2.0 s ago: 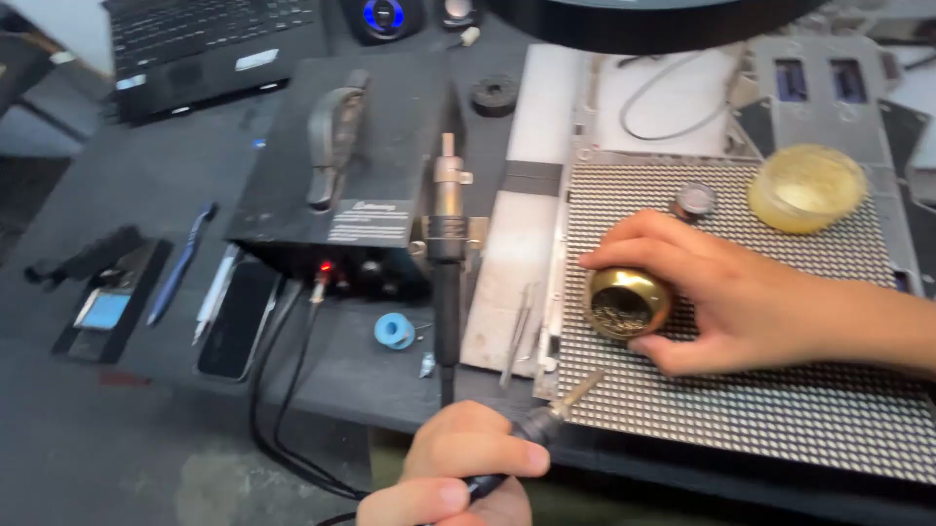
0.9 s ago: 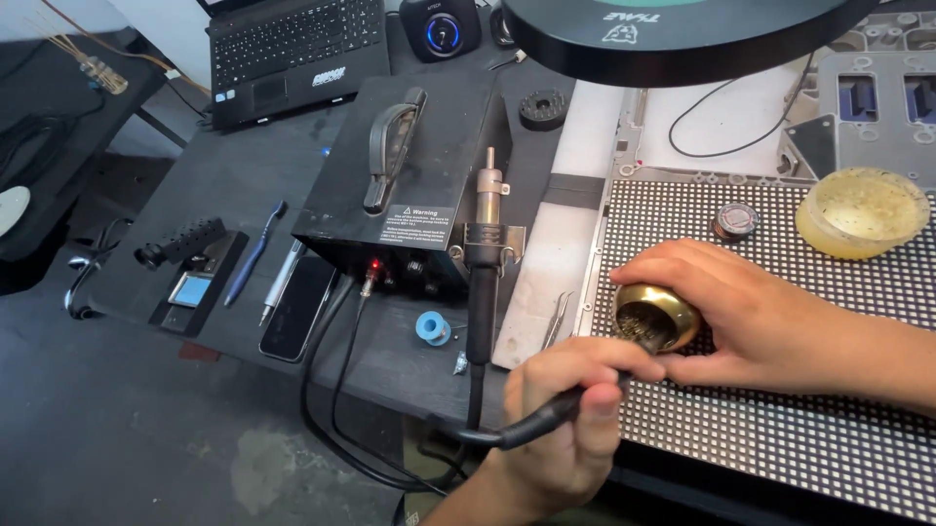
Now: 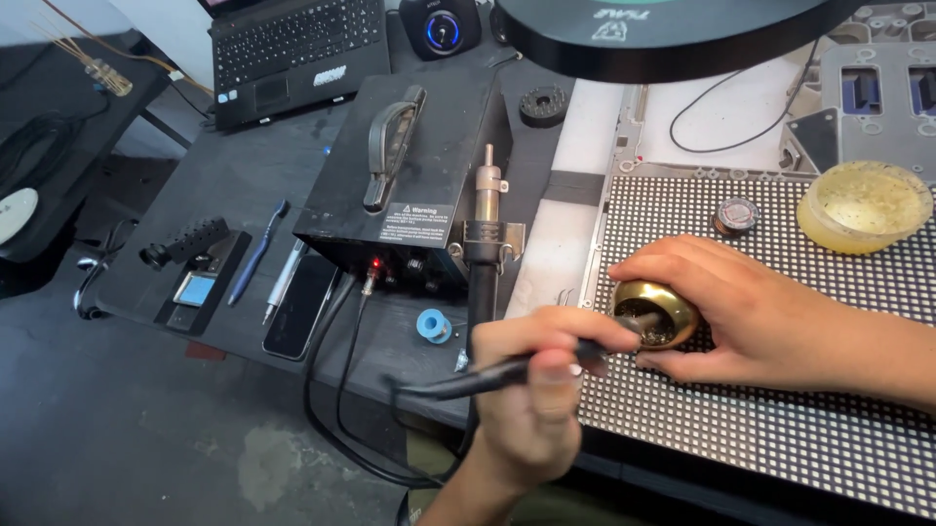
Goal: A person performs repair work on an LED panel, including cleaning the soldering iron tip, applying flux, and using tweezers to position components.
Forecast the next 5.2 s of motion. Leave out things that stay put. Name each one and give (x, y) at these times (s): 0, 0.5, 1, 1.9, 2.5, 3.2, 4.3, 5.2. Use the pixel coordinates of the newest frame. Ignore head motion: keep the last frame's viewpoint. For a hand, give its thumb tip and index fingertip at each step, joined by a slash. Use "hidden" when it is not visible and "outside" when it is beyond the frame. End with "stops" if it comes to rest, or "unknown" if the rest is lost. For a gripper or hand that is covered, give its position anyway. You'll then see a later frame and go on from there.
black-handled soldering iron: (563, 359) (567, 369) (568, 373) (589, 380) (603, 372) (610, 375) (615, 365) (629, 364)
left hand: (549, 358)/(557, 342) (569, 372)/(570, 354) (581, 367)/(628, 360) (600, 396)/(594, 368) (626, 383)/(618, 356) (636, 381)/(628, 353) (625, 380)/(609, 364) (649, 381)/(635, 353)

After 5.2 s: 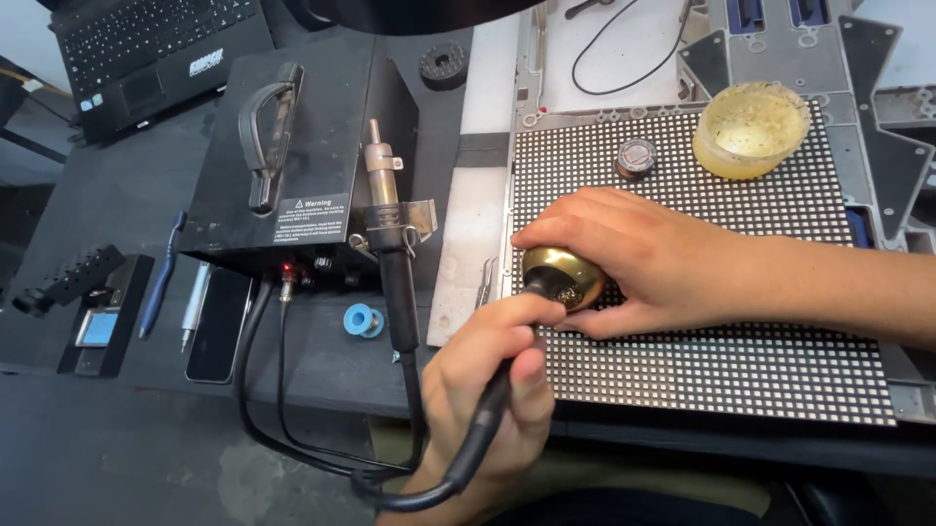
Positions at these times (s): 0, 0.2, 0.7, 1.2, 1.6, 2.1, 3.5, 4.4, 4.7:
black-handled soldering iron: (512, 351) (513, 351) (499, 371) (474, 375) (489, 362) (488, 356) (458, 386) (479, 397) (485, 391)
left hand: (531, 367)/(519, 336) (529, 373)/(513, 341) (502, 378)/(497, 359) (452, 389)/(519, 350) (504, 379)/(498, 329) (504, 400)/(483, 344) (435, 424)/(442, 383) (482, 422)/(485, 386) (487, 413)/(496, 376)

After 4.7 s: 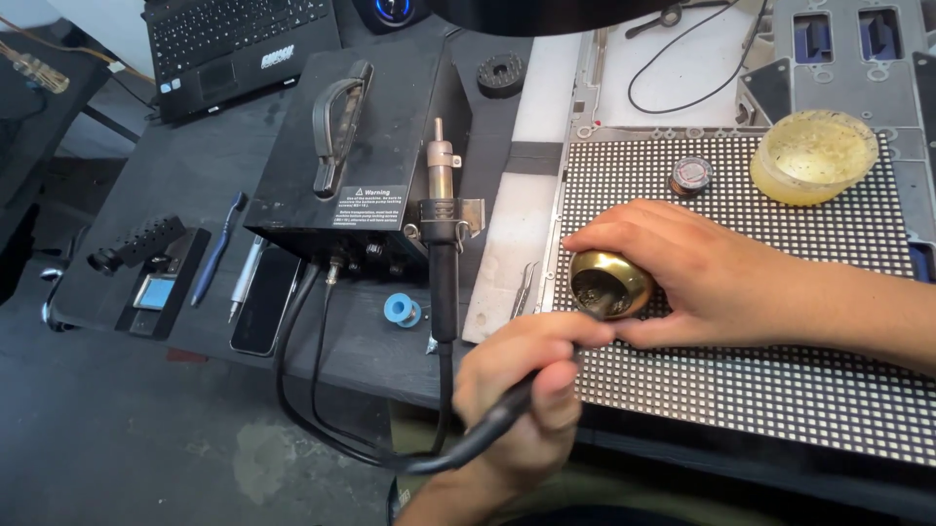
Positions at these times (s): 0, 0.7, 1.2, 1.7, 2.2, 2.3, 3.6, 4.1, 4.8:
black-handled soldering iron: (553, 362) (568, 348) (574, 353) (551, 375) (556, 377) (564, 376) (551, 382) (555, 377) (534, 361)
left hand: (558, 379)/(561, 352) (587, 369)/(582, 336) (598, 366)/(590, 339) (558, 396)/(560, 366) (556, 401)/(559, 370) (573, 390)/(573, 361) (562, 394)/(569, 366) (566, 393)/(566, 366) (527, 371)/(542, 355)

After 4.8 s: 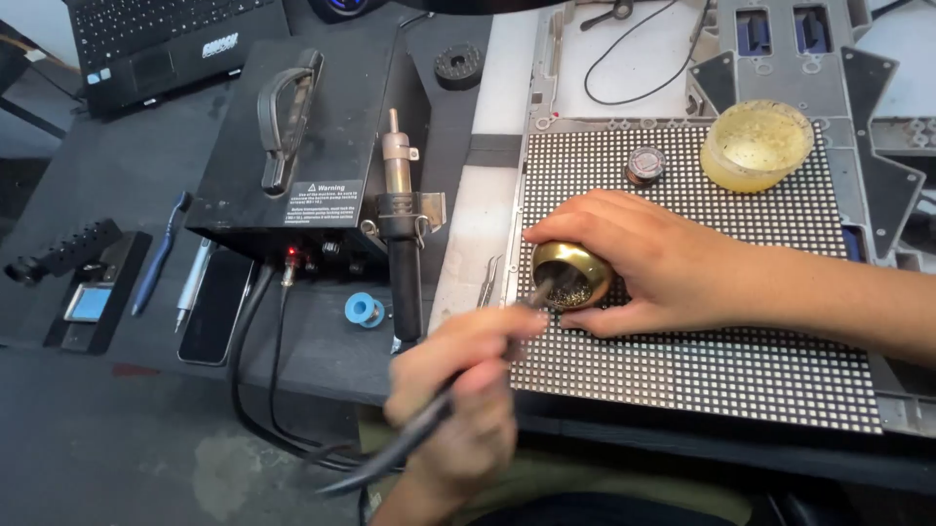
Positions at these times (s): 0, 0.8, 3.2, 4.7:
black-handled soldering iron: (490, 358) (390, 429) (221, 429) (174, 476)
brass soldering tip cleaner pot: (572, 272) (593, 270) hidden (789, 72)
blue solder wire spool: (363, 310) (363, 310) (363, 310) (348, 326)
left hand: (482, 369)/(499, 351) outside/(328, 494) outside/(154, 490) outside/(129, 517)

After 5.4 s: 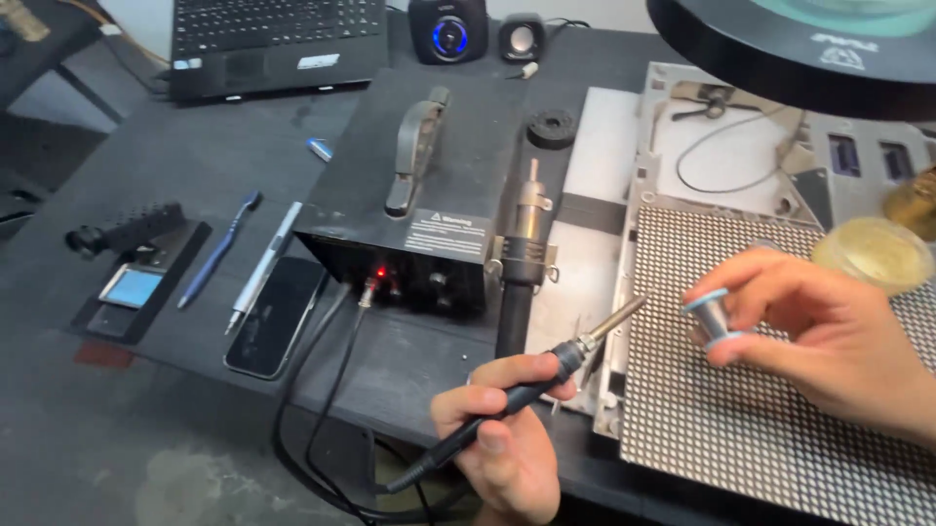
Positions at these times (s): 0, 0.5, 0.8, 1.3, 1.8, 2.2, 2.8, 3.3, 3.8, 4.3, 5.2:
black-handled soldering iron: (553, 370) (559, 346) (550, 353) (560, 366) (562, 373) (568, 378) (571, 380) (566, 385) (567, 389) stops
blue solder wire spool: (711, 319) (700, 314) (717, 311) (755, 305) (767, 317) (764, 326) (761, 327) (770, 329) (783, 331) stops
left hand: (490, 425)/(498, 401) (503, 408)/(506, 382) (502, 397)/(506, 376) (504, 396)/(506, 380) (507, 394)/(512, 379) (511, 388)/(519, 384) (509, 385)/(520, 381) (497, 391)/(517, 381) (498, 396)/(524, 379) (502, 397)/(525, 382) (506, 397)/(526, 384)
right hand: (718, 359)/(731, 338) (714, 345)/(720, 284) (715, 340)/(708, 287) (750, 320)/(715, 292) (732, 337)/(731, 324) (723, 344)/(727, 332) (721, 348)/(723, 334) (730, 352)/(730, 337) (743, 350)/(744, 340) stops

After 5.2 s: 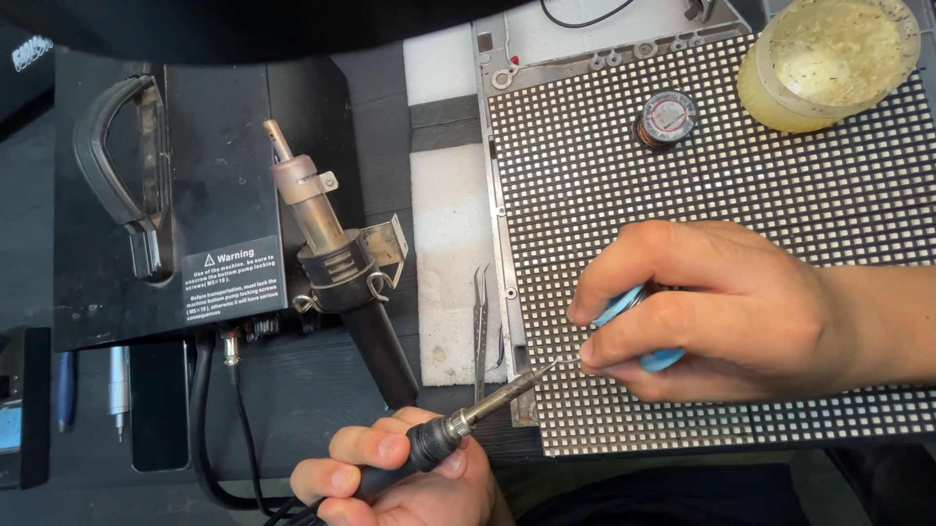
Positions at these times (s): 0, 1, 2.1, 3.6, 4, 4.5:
black-handled soldering iron: (424, 444) (426, 445) (428, 443) hidden hidden outside
blue solder wire spool: (643, 324) (643, 322) (644, 319) (526, 475) (529, 525) outside
right hand: (597, 357)/(592, 348) (597, 361)/(598, 345) (600, 354)/(598, 345) (543, 358)/(512, 310) (594, 353)/(547, 257) outside

